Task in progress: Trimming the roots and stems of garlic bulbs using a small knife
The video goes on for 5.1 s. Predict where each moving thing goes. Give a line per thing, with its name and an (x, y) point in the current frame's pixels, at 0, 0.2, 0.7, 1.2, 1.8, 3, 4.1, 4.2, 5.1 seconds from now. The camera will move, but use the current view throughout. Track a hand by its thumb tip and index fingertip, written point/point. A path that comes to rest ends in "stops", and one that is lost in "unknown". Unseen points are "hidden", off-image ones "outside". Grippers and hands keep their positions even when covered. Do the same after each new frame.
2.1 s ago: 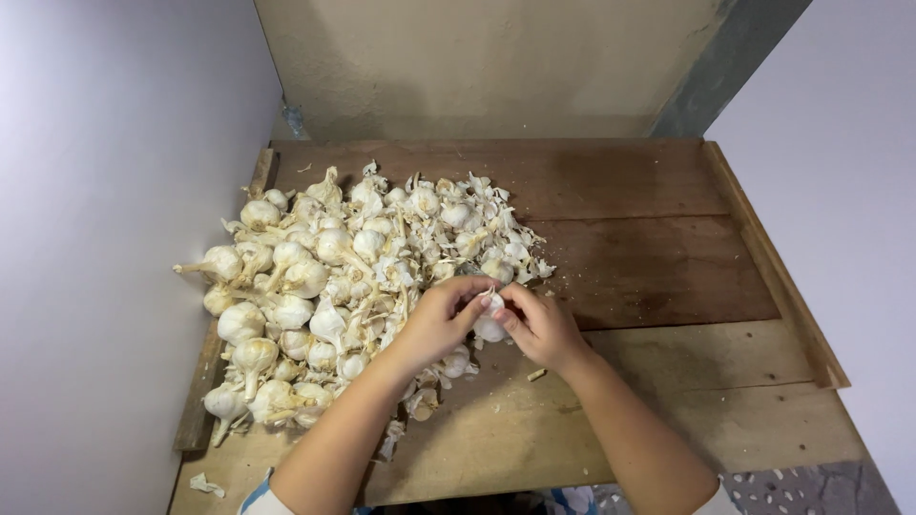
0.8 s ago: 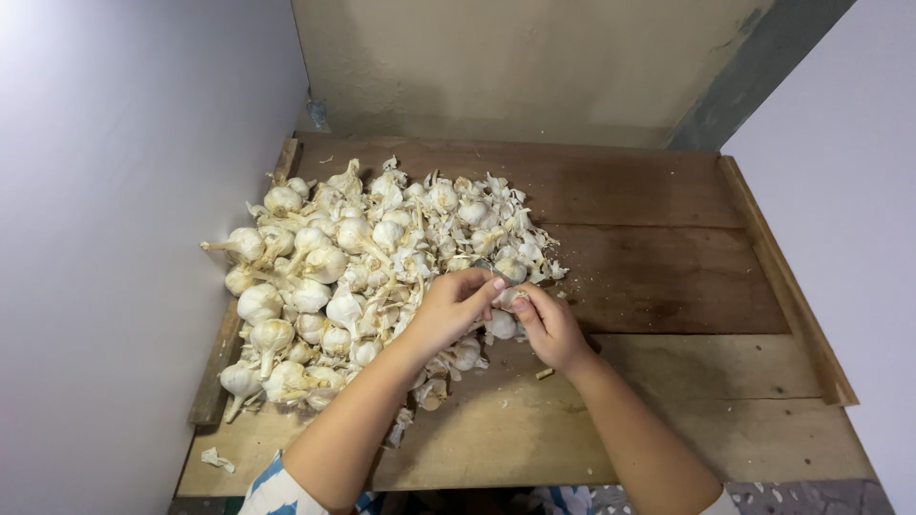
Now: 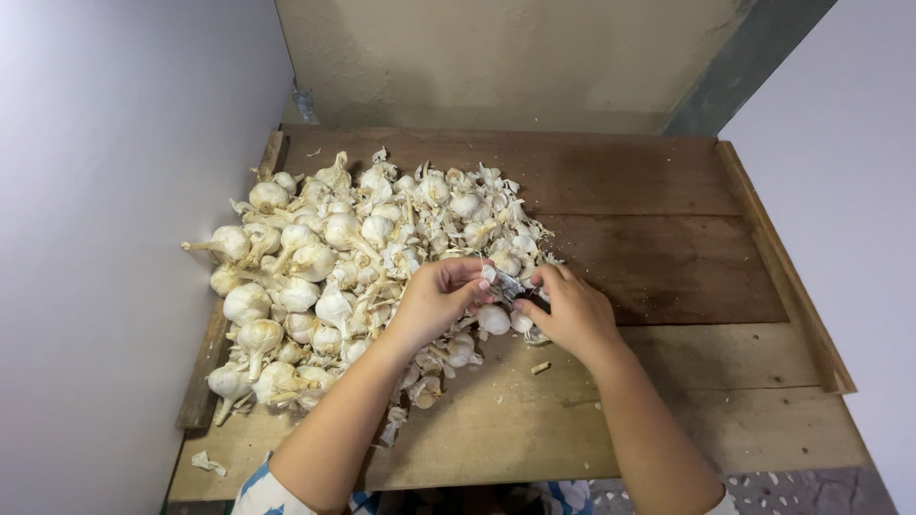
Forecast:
small dark-handled knife: (518, 290) (521, 290) (514, 268) (514, 268) (514, 268) (510, 260) (571, 236) (540, 249) (511, 272)
slender garlic clove: (488, 275) (491, 278) (512, 295) (524, 284) (515, 285) (502, 270) (491, 259) (491, 259) (493, 272)
left hand: (483, 286)/(488, 264) (488, 289)/(489, 270) (514, 315)/(511, 290) (558, 352)/(572, 339) (512, 301)/(518, 279) (496, 283)/(507, 267) (493, 270)/(501, 248) (491, 270)/(499, 245) (504, 282)/(511, 261)
right hand: (518, 307)/(533, 285) (526, 313)/(536, 285) (516, 291)/(513, 275) (529, 280)/(528, 272) (523, 284)/(524, 276) (520, 295)/(512, 264) (578, 255)/(554, 265) (544, 286)/(526, 257) (524, 300)/(506, 269)

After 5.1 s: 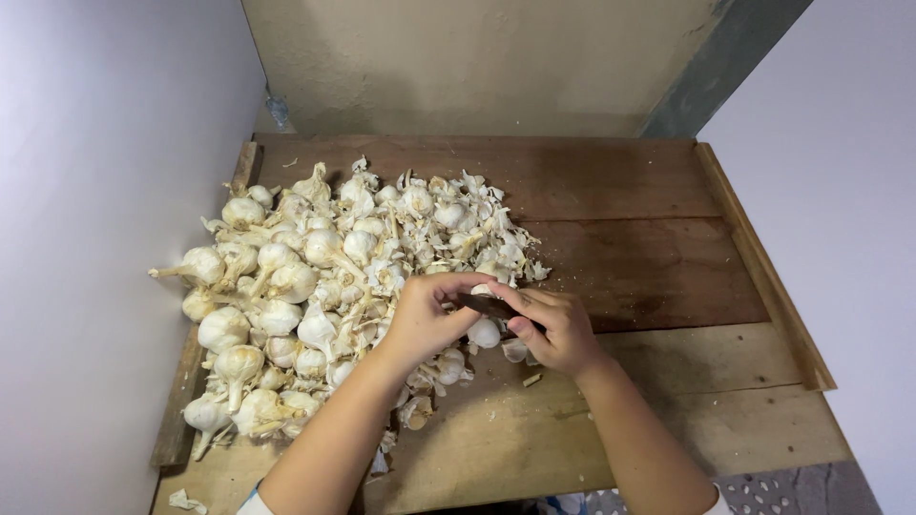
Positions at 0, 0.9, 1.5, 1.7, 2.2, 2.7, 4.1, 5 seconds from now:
small dark-handled knife: (504, 310) (504, 310) (539, 283) (514, 309) (505, 315) (529, 289) (513, 308) (527, 303)
slender garlic clove: (481, 290) (485, 293) (480, 284) (485, 285) (487, 294) (492, 303) (490, 310) (485, 295)
left hand: (492, 300)/(499, 279) (491, 306)/(491, 295) (483, 295)/(485, 288) (489, 295)/(489, 287) (485, 303)/(494, 286) (487, 305)/(500, 292) (489, 313)/(493, 294) (490, 305)/(501, 287)
right hand: (513, 318)/(493, 286) (515, 321)/(493, 287) (545, 293)/(514, 284) (515, 318)/(493, 273) (520, 324)/(494, 289) (543, 302)/(519, 271) (519, 314)/(492, 275) (529, 294)/(511, 320)

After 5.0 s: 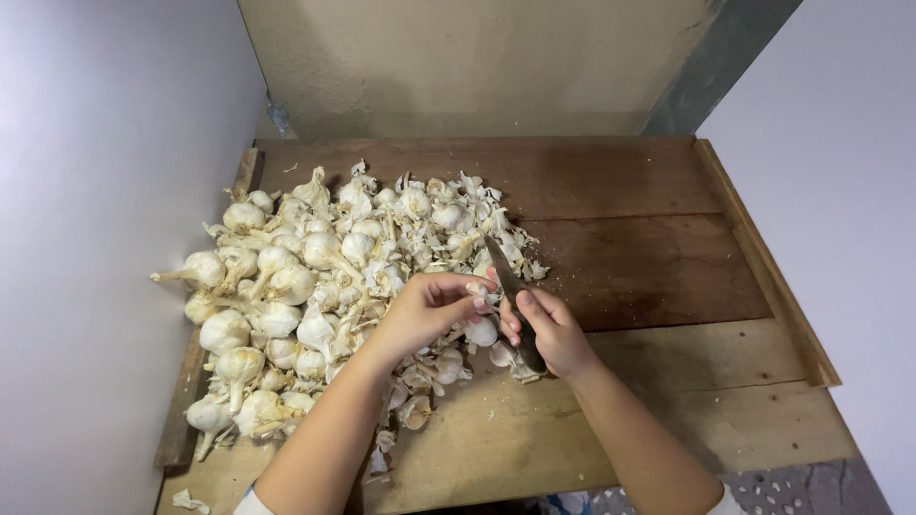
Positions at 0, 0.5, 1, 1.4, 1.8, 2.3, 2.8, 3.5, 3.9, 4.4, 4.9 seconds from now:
small dark-handled knife: (515, 299) (492, 297) (489, 304) (491, 303) (504, 289) (499, 291) (513, 280) (494, 309) (496, 301) (493, 306) (501, 302)
left hand: (483, 302)/(494, 284) (474, 295)/(472, 287) (475, 292)/(474, 289) (469, 287)/(474, 279) (479, 294)/(480, 278) (480, 294)/(478, 256) (483, 309)/(486, 262) (484, 305)/(490, 270) (487, 311)/(492, 279) (486, 305)/(486, 271) (490, 302)/(486, 266)
right hand: (522, 291)/(505, 317) (505, 310)/(486, 280) (498, 316)/(482, 279) (504, 316)/(483, 280) (512, 301)/(494, 279) (509, 304)/(492, 281) (523, 292)/(505, 266) (508, 318)/(485, 283) (511, 312)/(488, 282) (511, 316)/(488, 284) (517, 316)/(491, 287)

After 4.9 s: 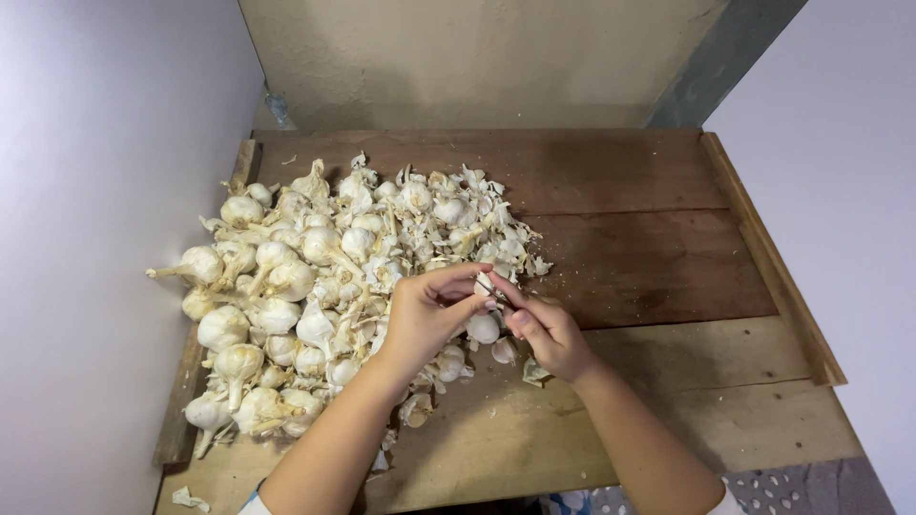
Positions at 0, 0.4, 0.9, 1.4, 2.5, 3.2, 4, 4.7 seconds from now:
small dark-handled knife: (504, 300) (509, 291) (497, 296) (505, 292) (548, 333) (615, 270) (637, 267) (547, 288)
slender garlic clove: (484, 285) (484, 283) (481, 289) (478, 284) (548, 357) (614, 288) (630, 284) (641, 300)
left hand: (492, 301)/(488, 264) (491, 300)/(487, 261) (497, 302)/(479, 276) (492, 302)/(473, 273) (478, 299)/(482, 283) (541, 332)/(540, 297) (477, 261)/(482, 253) (484, 367)/(501, 334)
right hand: (520, 315)/(494, 285) (525, 306)/(505, 282) (511, 311)/(497, 283) (517, 305)/(493, 278) (551, 361)/(564, 370) (596, 296)/(598, 288) (612, 293)/(621, 283) (524, 310)/(538, 312)

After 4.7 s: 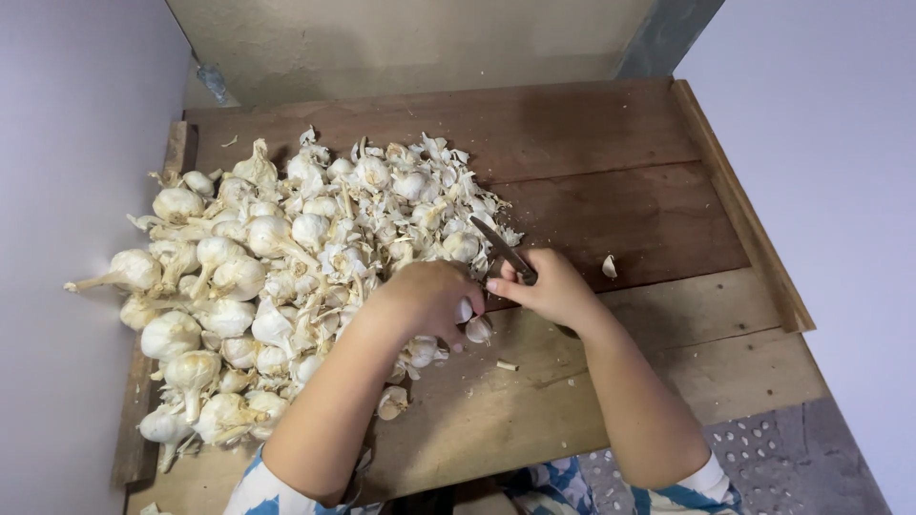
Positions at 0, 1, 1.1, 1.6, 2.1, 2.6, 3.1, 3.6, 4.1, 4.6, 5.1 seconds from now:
small dark-handled knife: (517, 262) (537, 248) (543, 242) (541, 243) (532, 237) (524, 246) (514, 248) (497, 247) (511, 241) (525, 258) (521, 258)
plump garlic clove: (478, 329) (492, 269) (496, 271) (482, 268) (486, 233) (480, 220) (482, 231) (486, 229) (489, 227) (491, 227) (466, 210)
left hand: (458, 349)/(473, 313) (505, 291)/(500, 275) (511, 293)/(506, 277) (502, 291)/(501, 252) (486, 237)/(501, 230) (485, 222)/(482, 220) (497, 235)/(492, 234) (480, 244)/(471, 239) (483, 240)/(478, 222) (497, 237)/(506, 215) (459, 209)/(480, 197)
right hand: (495, 287)/(510, 288) (522, 245)/(506, 250) (529, 244)/(511, 244) (520, 242)/(503, 242) (535, 237)/(508, 227) (522, 251)/(503, 227) (519, 258)/(507, 226) (515, 262)/(498, 224) (518, 253)/(504, 225) (539, 233)/(521, 256) (532, 247)/(507, 254)

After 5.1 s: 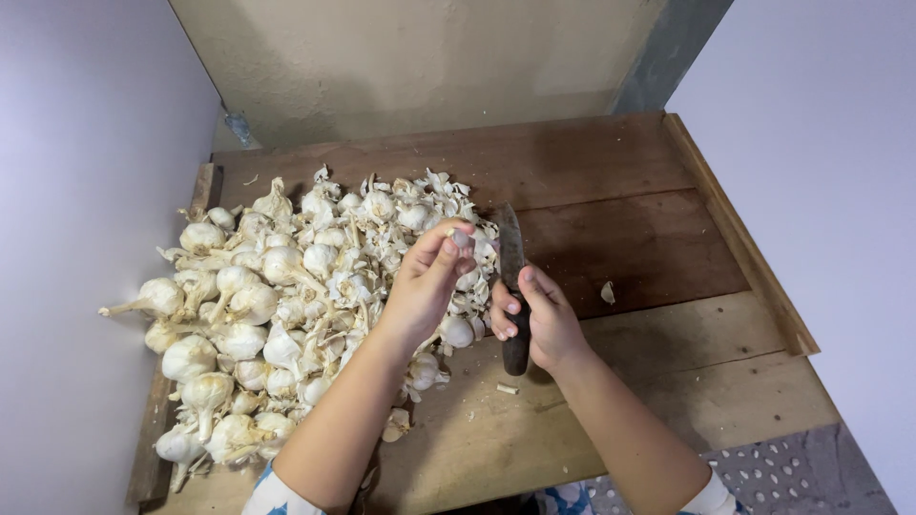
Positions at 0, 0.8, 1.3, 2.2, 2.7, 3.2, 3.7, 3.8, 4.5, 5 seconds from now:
small dark-handled knife: (514, 283) (497, 291) (512, 288) (525, 269) (523, 354) (495, 290) (522, 287) (508, 286) (515, 286) (507, 293)
plump garlic clove: (459, 239) (482, 261) (481, 261) (436, 231) (541, 277) (572, 266) (596, 257) stops
small white partial garlic bulb: (458, 332) (458, 332) (458, 332) (458, 332) (458, 332) (462, 335) (465, 337) (464, 333) (478, 306) (471, 306)
left hand: (452, 238)/(471, 227) (492, 271)/(486, 260) (490, 271)/(484, 246) (420, 225)/(455, 222) (549, 272)/(547, 265) (601, 275)/(603, 268) (455, 339)/(449, 331) (457, 360)/(454, 329) (474, 324)/(470, 304) (463, 307)/(465, 299)
right hand: (524, 273)/(500, 280) (503, 304)/(492, 258) (527, 275)/(500, 304) (538, 245)/(528, 272) (488, 291)/(487, 316) (523, 270)/(515, 285) (515, 254)/(501, 269) (484, 303)/(490, 289) (484, 295)/(483, 298) (483, 296)/(479, 294)

